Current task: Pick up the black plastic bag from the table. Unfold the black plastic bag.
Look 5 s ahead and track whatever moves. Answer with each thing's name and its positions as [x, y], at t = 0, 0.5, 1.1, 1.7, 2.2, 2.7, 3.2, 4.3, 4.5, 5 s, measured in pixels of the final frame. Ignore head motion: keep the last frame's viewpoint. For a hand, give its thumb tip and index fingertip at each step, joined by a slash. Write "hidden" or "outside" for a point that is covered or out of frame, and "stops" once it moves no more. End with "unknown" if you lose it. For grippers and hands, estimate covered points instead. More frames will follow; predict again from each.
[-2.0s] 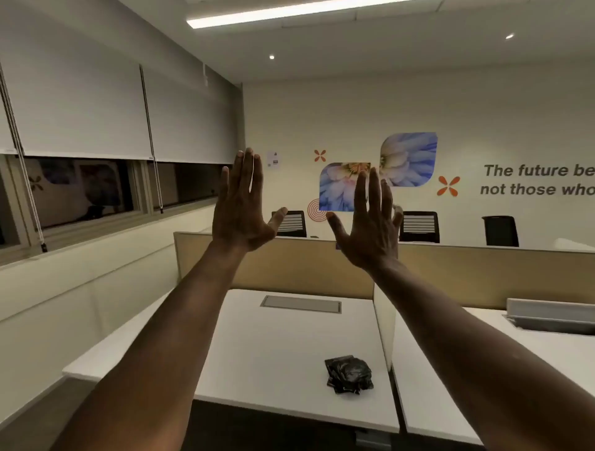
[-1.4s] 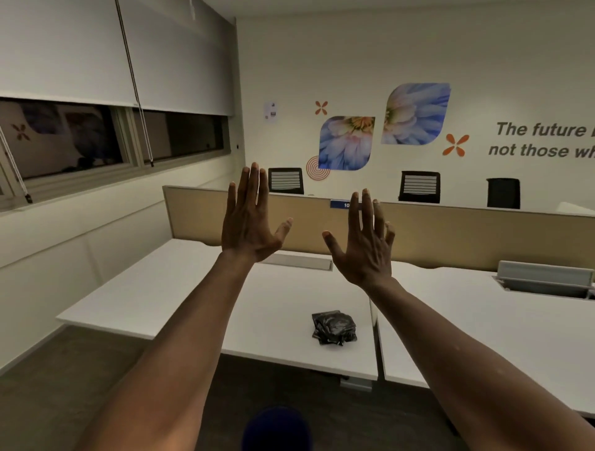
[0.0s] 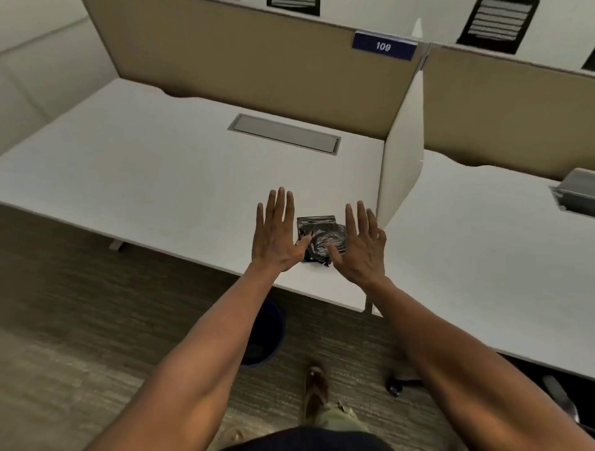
black plastic bag: [324, 242] [324, 242] [324, 241] [314, 261] [257, 281] [237, 313] [201, 338] [182, 354] [175, 377] [206, 363]
left hand: [311, 235]/[287, 192] [319, 259]/[306, 245] [325, 255]/[308, 233] [287, 250]/[290, 231] [173, 296]/[182, 271] [87, 345]/[90, 330] [157, 322]/[152, 294] [144, 312]/[142, 315] [174, 333]/[183, 318] [174, 393]/[188, 360]
right hand: [327, 242]/[351, 206] [333, 258]/[335, 233] [338, 247]/[333, 244] [329, 234]/[327, 232] [319, 247]/[316, 246] [303, 278]/[299, 272] [184, 307]/[192, 308] [202, 284]/[225, 271] [160, 304]/[175, 327] [214, 327]/[207, 325]

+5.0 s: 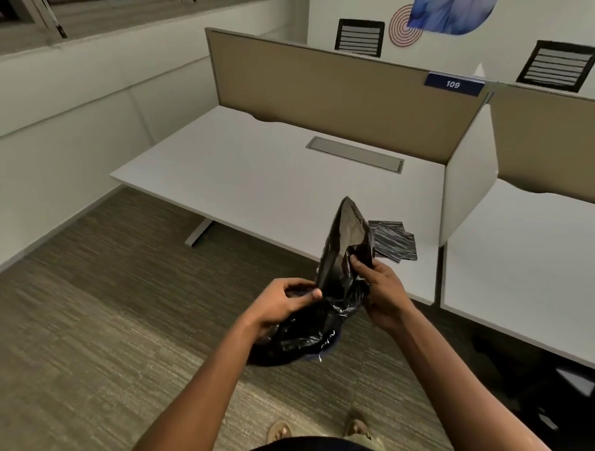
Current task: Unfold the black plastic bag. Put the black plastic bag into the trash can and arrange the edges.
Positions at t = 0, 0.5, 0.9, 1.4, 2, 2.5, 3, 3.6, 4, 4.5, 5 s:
black plastic bag: [327, 298] [330, 278] [312, 188] [313, 274] [298, 326] [310, 338] [325, 319] [321, 321] [311, 317] [306, 315] [305, 315]
left hand: [325, 298]/[320, 289] [275, 219]/[277, 218] [267, 242]/[267, 239] [246, 321]/[251, 307] [235, 357]/[247, 344] [263, 319]/[263, 302] [279, 303]/[277, 286] [283, 315]/[281, 298] [280, 310]/[278, 308] [279, 308]/[278, 296] [277, 307]/[278, 300]
right hand: [349, 261]/[340, 261] [366, 207]/[366, 205] [380, 240]/[376, 235] [372, 326]/[365, 316] [346, 338]/[345, 320] [343, 305]/[345, 289] [350, 295]/[355, 278] [342, 299]/[343, 300] [337, 301]/[332, 288] [327, 301]/[323, 287] [318, 292]/[322, 294]

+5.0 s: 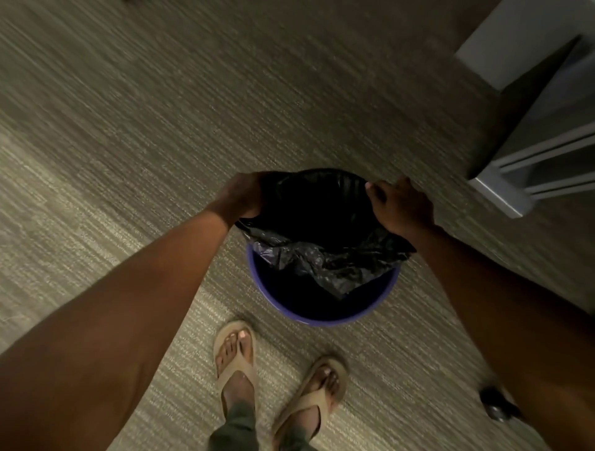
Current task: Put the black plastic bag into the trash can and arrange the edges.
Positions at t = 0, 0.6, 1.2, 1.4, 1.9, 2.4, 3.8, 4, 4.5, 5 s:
black plastic bag: [324, 228] [323, 228] [329, 236] [330, 235] [324, 243] [323, 244] [325, 244] [325, 244] [324, 245] [301, 211]
round blue trash can: [324, 247] [324, 247] [324, 247] [324, 247] [324, 247] [324, 247] [324, 247] [324, 247] [324, 246] [299, 211]
left hand: [263, 193]/[271, 175] [258, 203]/[265, 210] [245, 195]/[239, 183] [297, 279]/[289, 250] [251, 306]/[261, 298] [237, 322]/[247, 308] [254, 241]/[264, 239] [242, 239]/[255, 241] [250, 282]/[251, 275] [249, 259]/[243, 245]
right hand: [371, 185]/[375, 189] [406, 257]/[405, 235] [404, 286]/[403, 272] [409, 273]/[411, 281] [373, 316]/[381, 302] [354, 311]/[373, 297] [405, 251]/[383, 250] [412, 251]/[405, 250] [379, 285]/[396, 283] [345, 260]/[351, 246]

